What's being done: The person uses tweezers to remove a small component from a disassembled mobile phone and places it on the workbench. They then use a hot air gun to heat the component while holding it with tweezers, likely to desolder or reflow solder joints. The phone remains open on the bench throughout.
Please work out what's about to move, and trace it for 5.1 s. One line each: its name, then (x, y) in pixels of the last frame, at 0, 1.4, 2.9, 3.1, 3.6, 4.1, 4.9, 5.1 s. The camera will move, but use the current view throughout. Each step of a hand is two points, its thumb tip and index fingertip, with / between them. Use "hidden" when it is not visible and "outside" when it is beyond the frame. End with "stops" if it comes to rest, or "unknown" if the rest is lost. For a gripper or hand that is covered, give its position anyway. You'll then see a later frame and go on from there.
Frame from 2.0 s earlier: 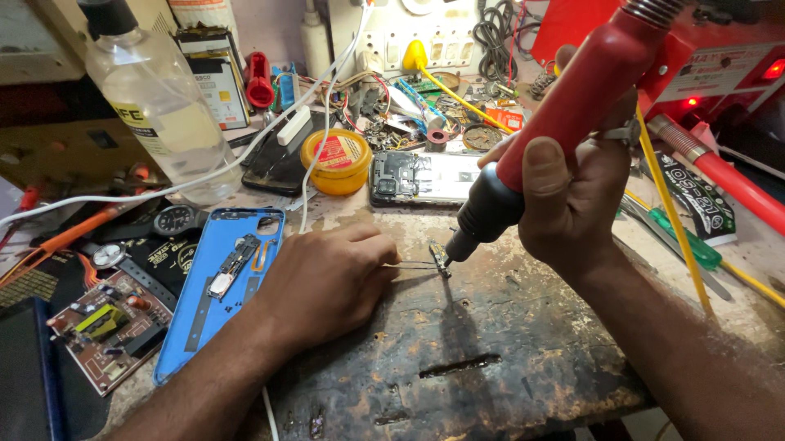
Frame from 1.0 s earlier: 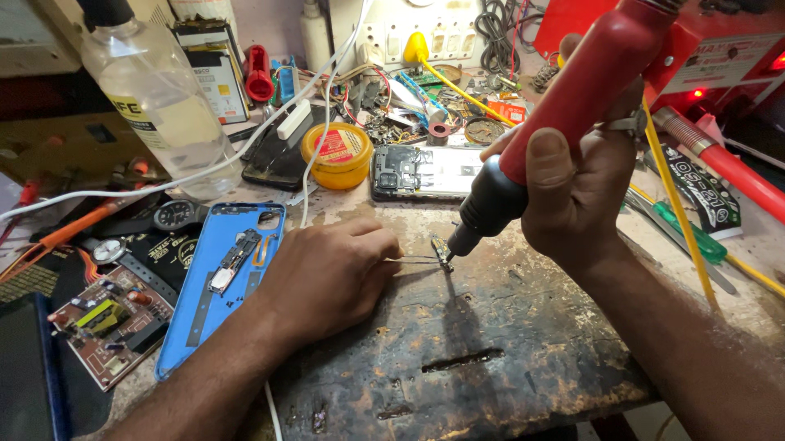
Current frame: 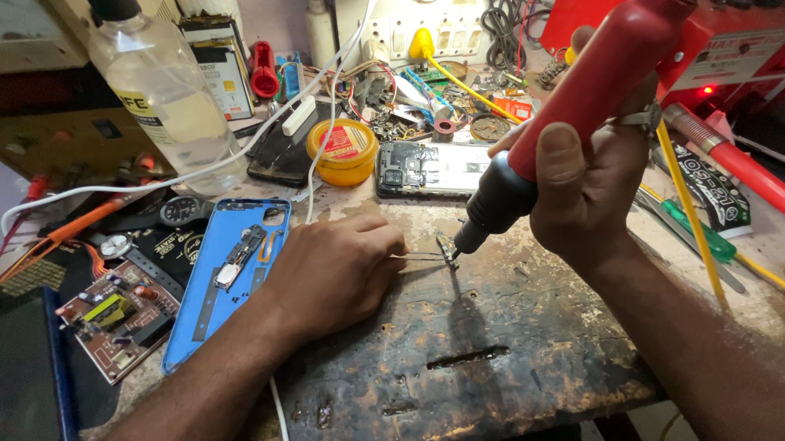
right hand: (549, 138)/(590, 61) (552, 141)/(593, 55) (552, 138)/(590, 55) (553, 138)/(586, 56) (553, 140)/(556, 79) (548, 136)/(575, 56) (548, 134)/(585, 55) (546, 136)/(578, 58)

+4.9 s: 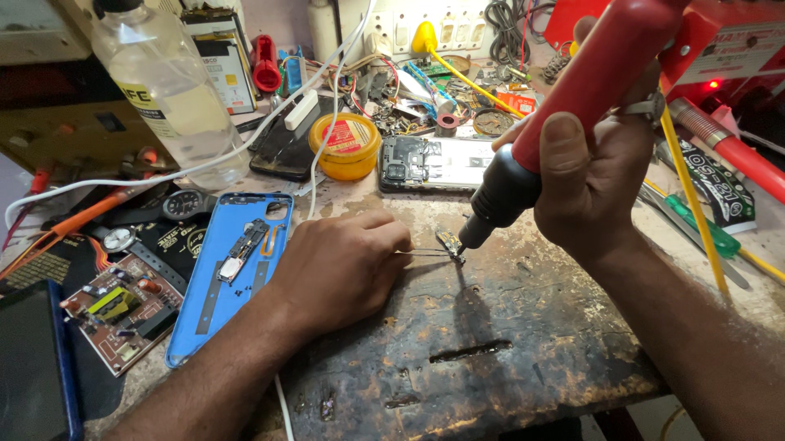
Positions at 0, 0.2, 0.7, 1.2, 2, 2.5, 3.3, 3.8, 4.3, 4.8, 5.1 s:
right hand: (552, 128)/(590, 48) (550, 130)/(582, 51) (541, 127)/(514, 139) (540, 135)/(508, 148) (551, 127)/(566, 67) (550, 131)/(567, 63) (554, 126)/(574, 59) (551, 127)/(558, 74) (551, 125)/(547, 95) (553, 124)/(548, 109) (555, 124)/(550, 105)

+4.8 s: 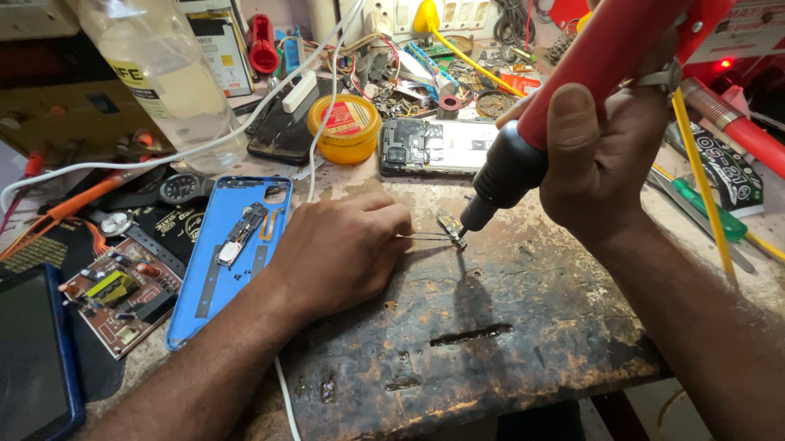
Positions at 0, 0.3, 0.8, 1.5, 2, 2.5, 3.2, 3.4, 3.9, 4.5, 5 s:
right hand: (559, 103)/(553, 89) (560, 103)/(555, 85) (559, 104)/(561, 72) (557, 105)/(547, 93) (555, 103)/(535, 108) (552, 105)/(538, 103) (558, 107)/(557, 80) (555, 104)/(554, 77) (558, 102)/(550, 83) (562, 100)/(552, 89) (557, 103)/(543, 99)

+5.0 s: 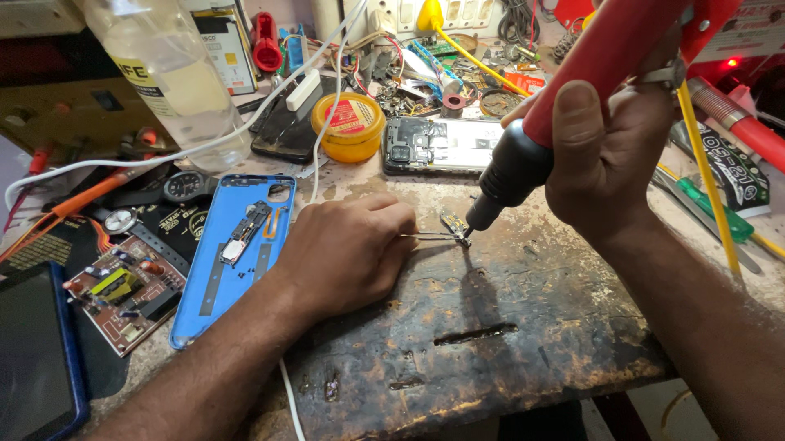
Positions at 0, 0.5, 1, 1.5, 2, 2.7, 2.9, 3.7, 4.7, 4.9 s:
right hand: (564, 102)/(548, 98) (567, 104)/(557, 85) (565, 101)/(557, 84) (564, 103)/(584, 45) (568, 102)/(557, 89) (566, 103)/(553, 96) (566, 103)/(555, 90) (565, 102)/(558, 81) (563, 102)/(564, 73) (562, 99)/(554, 83)

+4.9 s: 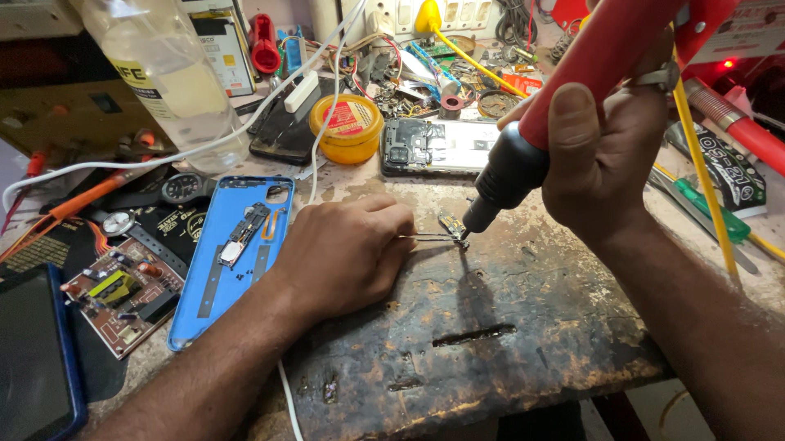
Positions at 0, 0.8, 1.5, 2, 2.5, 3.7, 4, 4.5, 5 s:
right hand: (558, 100)/(551, 84) (559, 101)/(562, 74) (564, 102)/(552, 91) (563, 102)/(553, 88) (562, 100)/(547, 97) (559, 103)/(558, 76) (556, 100)/(566, 62) (563, 101)/(557, 81) (563, 102)/(549, 92)

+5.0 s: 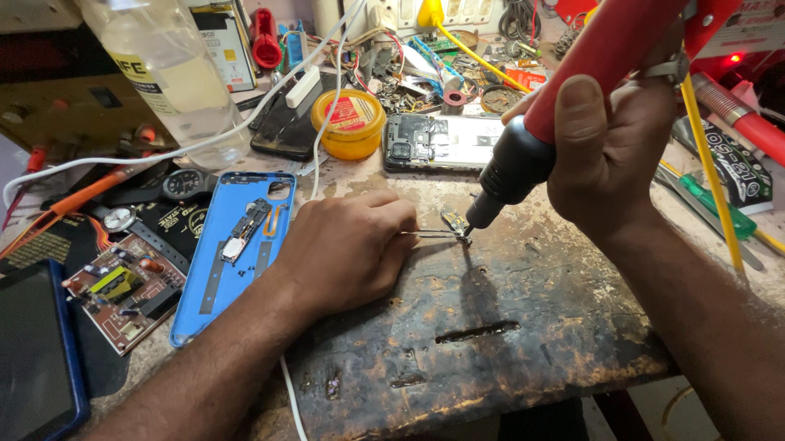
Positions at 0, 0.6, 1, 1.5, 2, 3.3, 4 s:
right hand: (569, 96)/(553, 87) (570, 97)/(555, 86) (570, 96)/(565, 72) (572, 96)/(563, 77) (570, 99)/(557, 85) (571, 97)/(560, 80) (569, 97)/(559, 78)

